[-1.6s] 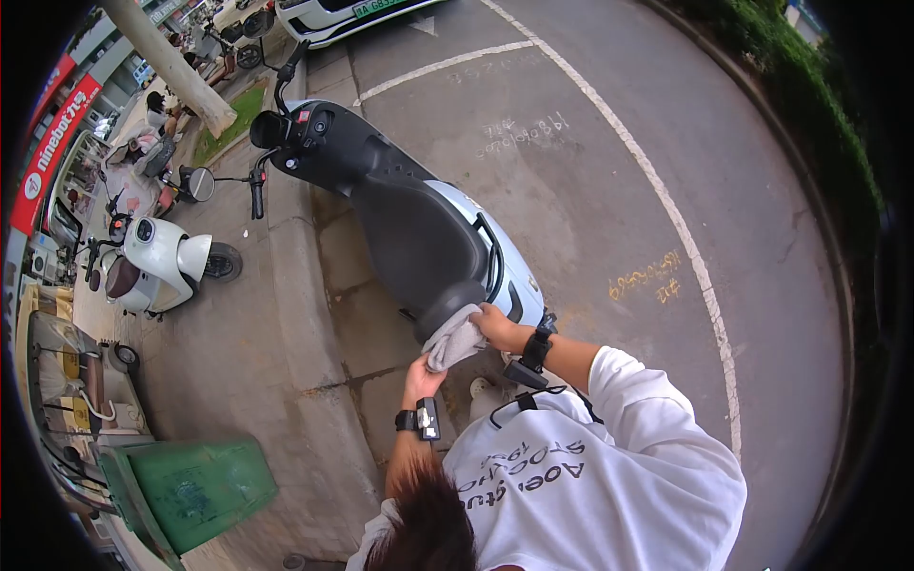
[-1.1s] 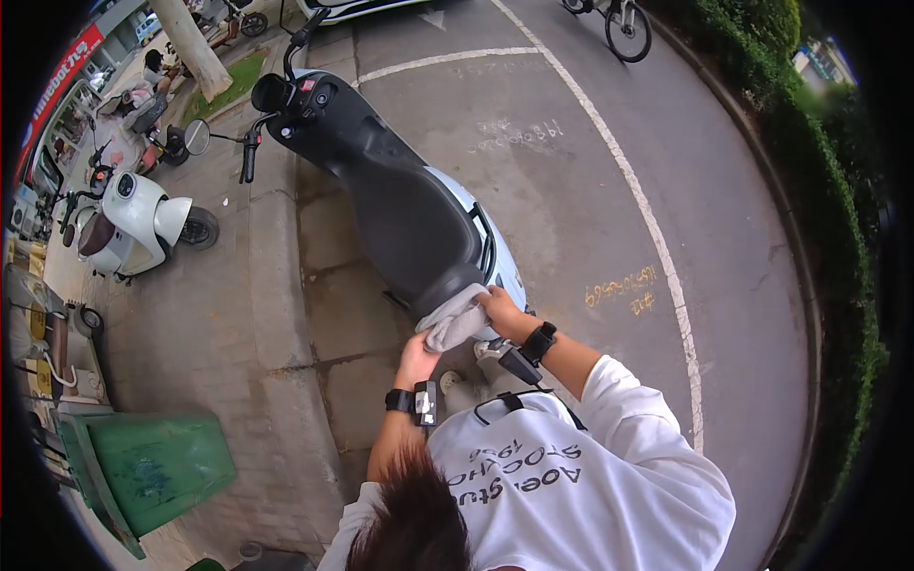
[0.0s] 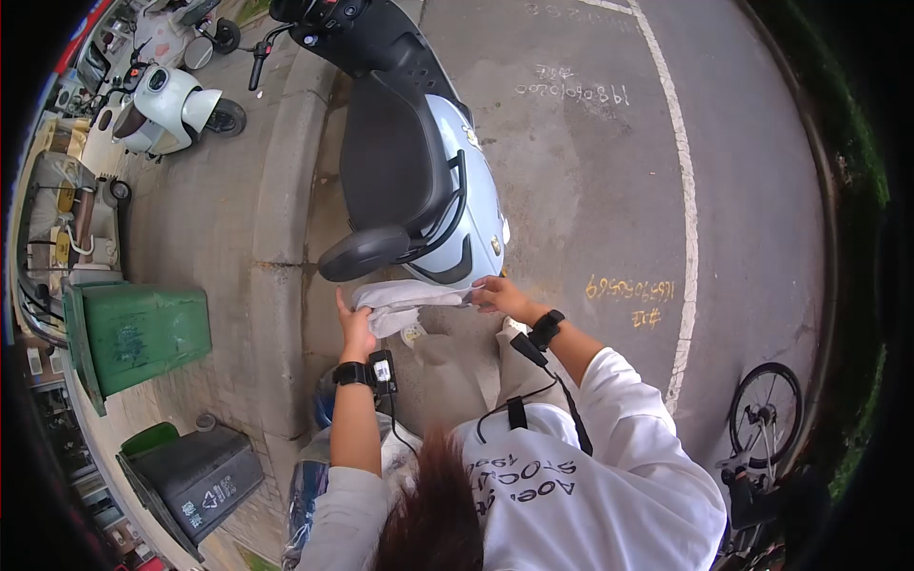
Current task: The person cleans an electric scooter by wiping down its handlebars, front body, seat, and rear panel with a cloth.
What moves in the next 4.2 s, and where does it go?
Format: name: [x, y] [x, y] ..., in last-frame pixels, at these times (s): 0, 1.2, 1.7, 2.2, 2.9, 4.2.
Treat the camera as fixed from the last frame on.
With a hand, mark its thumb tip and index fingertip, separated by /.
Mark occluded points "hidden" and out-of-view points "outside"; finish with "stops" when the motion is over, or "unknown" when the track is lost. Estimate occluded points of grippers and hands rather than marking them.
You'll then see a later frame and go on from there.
light grey cloth: [404, 301] hidden [437, 308] [455, 302] [463, 279] [442, 248]
left hand: [369, 309]/[357, 289] [485, 494]/[484, 493] [434, 308]/[428, 310] [433, 297]/[437, 295] [434, 293]/[426, 286] [403, 261]/[406, 264]
right hand: [476, 295]/[473, 290] [567, 463]/[575, 465] [469, 289]/[462, 276] [482, 318]/[473, 293] [476, 240]/[476, 234] [472, 212]/[480, 201]

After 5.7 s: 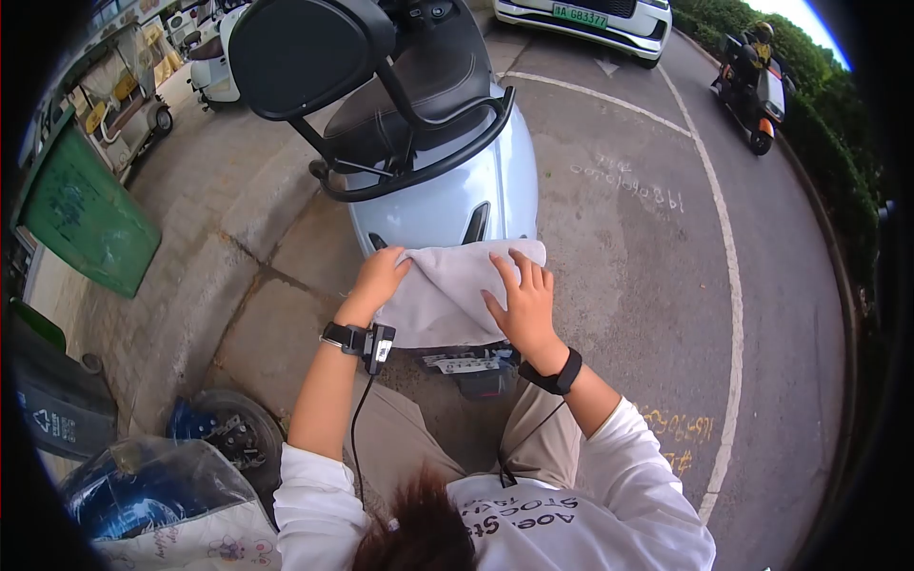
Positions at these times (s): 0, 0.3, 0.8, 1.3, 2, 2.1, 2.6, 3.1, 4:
light grey cloth: [450, 290] [451, 283] [441, 214] [435, 214] [435, 225] [437, 252] [419, 222] [477, 187] [427, 227]
left hand: [407, 262]/[400, 255] [423, 292]/[411, 278] [437, 224]/[424, 194] [440, 231]/[422, 201] [446, 250]/[423, 217] [450, 283]/[427, 248] [415, 224]/[403, 204] [476, 198]/[472, 175] [414, 253]/[402, 229]
right hand: [503, 285]/[513, 249] [471, 308]/[485, 276] [448, 220]/[455, 178] [445, 226]/[446, 192] [443, 247]/[440, 211] [447, 284]/[443, 248] [429, 241]/[425, 202] [479, 189]/[494, 158] [436, 265]/[424, 236]

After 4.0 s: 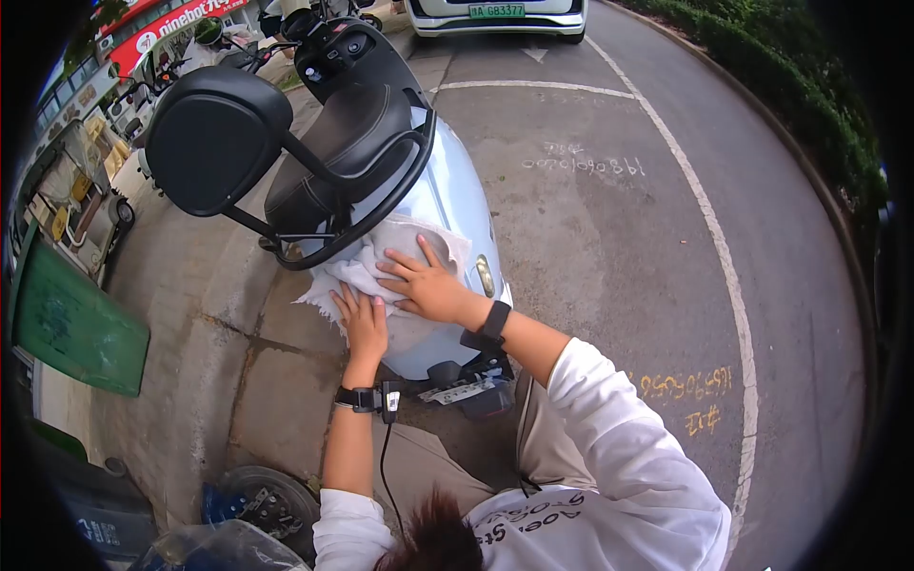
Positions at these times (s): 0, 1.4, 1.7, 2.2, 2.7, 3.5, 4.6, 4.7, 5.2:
light grey cloth: [383, 274] [444, 346] [433, 341] [444, 370] [438, 370] [397, 280] [444, 300] [447, 321] [448, 239]
left hand: [378, 302]/[362, 280] [460, 380]/[439, 359] [446, 380]/[426, 358] [453, 396]/[439, 371] [456, 397]/[439, 371] [406, 301]/[371, 273] [450, 323]/[430, 290] [456, 344]/[434, 311] [457, 248]/[439, 222]
right hand: [401, 309]/[381, 284] [458, 368]/[455, 338] [453, 358]/[443, 329] [459, 391]/[447, 367] [460, 392]/[450, 365] [413, 292]/[402, 253] [469, 311]/[475, 273] [468, 329]/[475, 290] [464, 231]/[474, 204]

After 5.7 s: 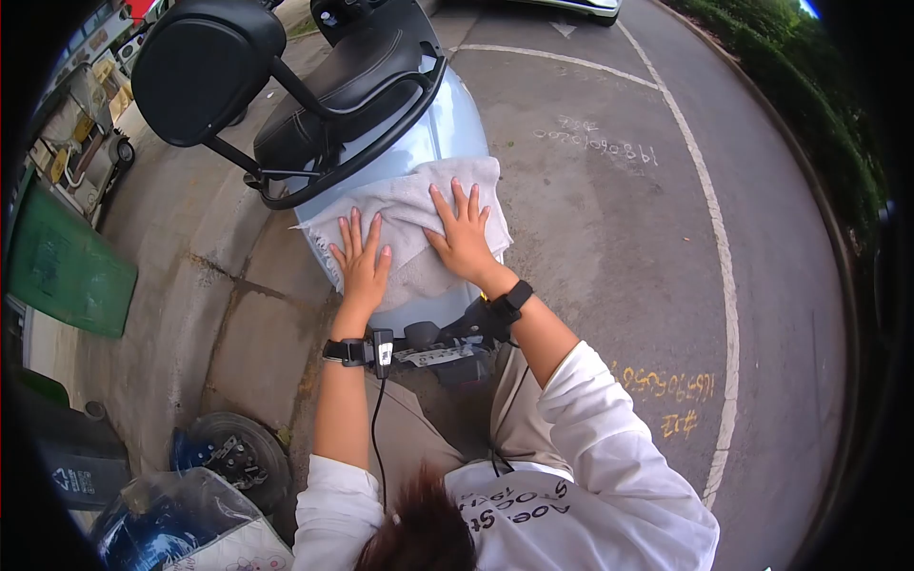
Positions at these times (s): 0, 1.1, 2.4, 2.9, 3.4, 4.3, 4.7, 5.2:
light grey cloth: [407, 228] [408, 286] [433, 350] [423, 330] [420, 284] [442, 364] [460, 358] [469, 364]
left hand: [391, 253]/[380, 219] [398, 315]/[359, 289] [428, 370]/[410, 338] [427, 349]/[400, 316] [420, 303]/[384, 272] [430, 381]/[421, 363] [444, 383]/[447, 362] [463, 375]/[470, 354]
right hand: [427, 236]/[436, 192] [435, 314]/[428, 271] [444, 390]/[431, 362] [438, 371]/[424, 343] [446, 313]/[437, 272] [459, 391]/[445, 362] [467, 381]/[467, 357] [464, 370]/[469, 334]

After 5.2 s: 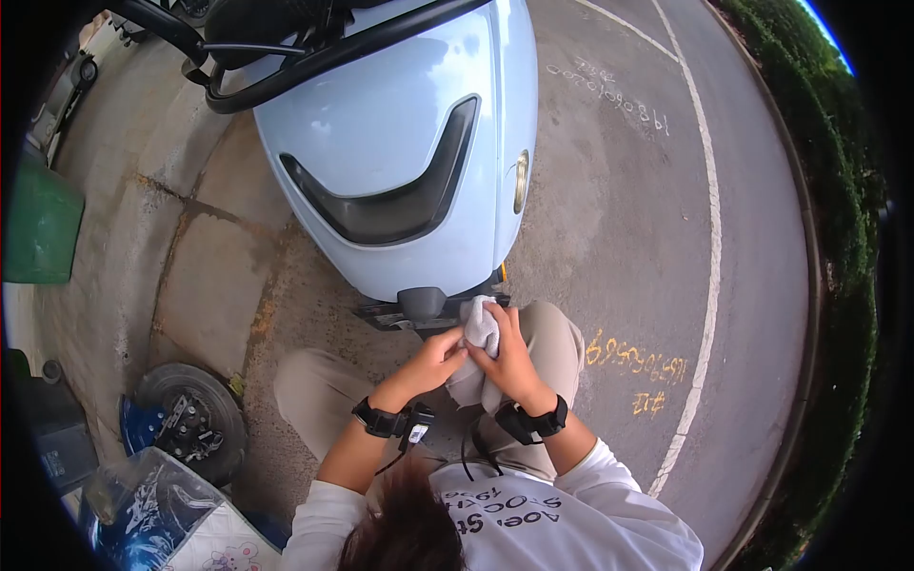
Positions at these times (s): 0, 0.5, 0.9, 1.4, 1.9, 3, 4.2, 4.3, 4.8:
light grey cloth: [478, 343] [478, 336] [479, 327] [486, 327] [366, 335] [397, 363] [388, 347] [374, 346] [373, 353]
left hand: [467, 354]/[477, 327] [384, 328]/[400, 318] [386, 275]/[396, 277] [342, 295]/[350, 296] [320, 302]/[330, 300] [330, 297]/[338, 295] [339, 283]/[347, 280] [334, 285]/[343, 279] [322, 288]/[331, 282]
right hand: [471, 351]/[485, 308] [497, 346]/[479, 310] [502, 341]/[479, 315] [504, 344]/[495, 312] [380, 353]/[375, 316] [428, 330]/[430, 320] [422, 319]/[433, 320] [399, 323]/[411, 321] [406, 329]/[416, 328]

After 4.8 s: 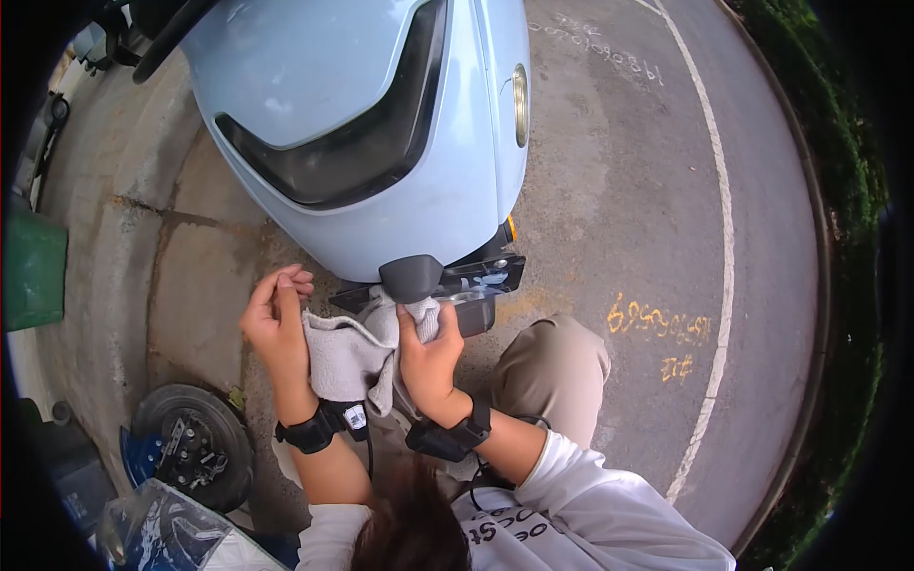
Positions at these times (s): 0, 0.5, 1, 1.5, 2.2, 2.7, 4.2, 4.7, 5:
light grey cloth: [360, 350] [414, 361] [476, 331] [429, 334] [407, 331] [507, 332] [367, 169] [318, 21] [328, 138]
left hand: [284, 276]/[296, 267] [407, 378]/[397, 351] [459, 322]/[456, 316] [408, 320]/[414, 320] [387, 322]/[396, 323] [494, 320]/[494, 315] [397, 244]/[387, 175] [318, 46]/[299, 5] [312, 190]/[294, 133]
right hand: [397, 314]/[409, 312] [436, 360]/[426, 324] [499, 307]/[501, 304] [445, 314]/[450, 307] [422, 321]/[428, 307] [529, 314]/[536, 307] [436, 247]/[405, 169] [332, 72]/outside [376, 222]/[324, 142]

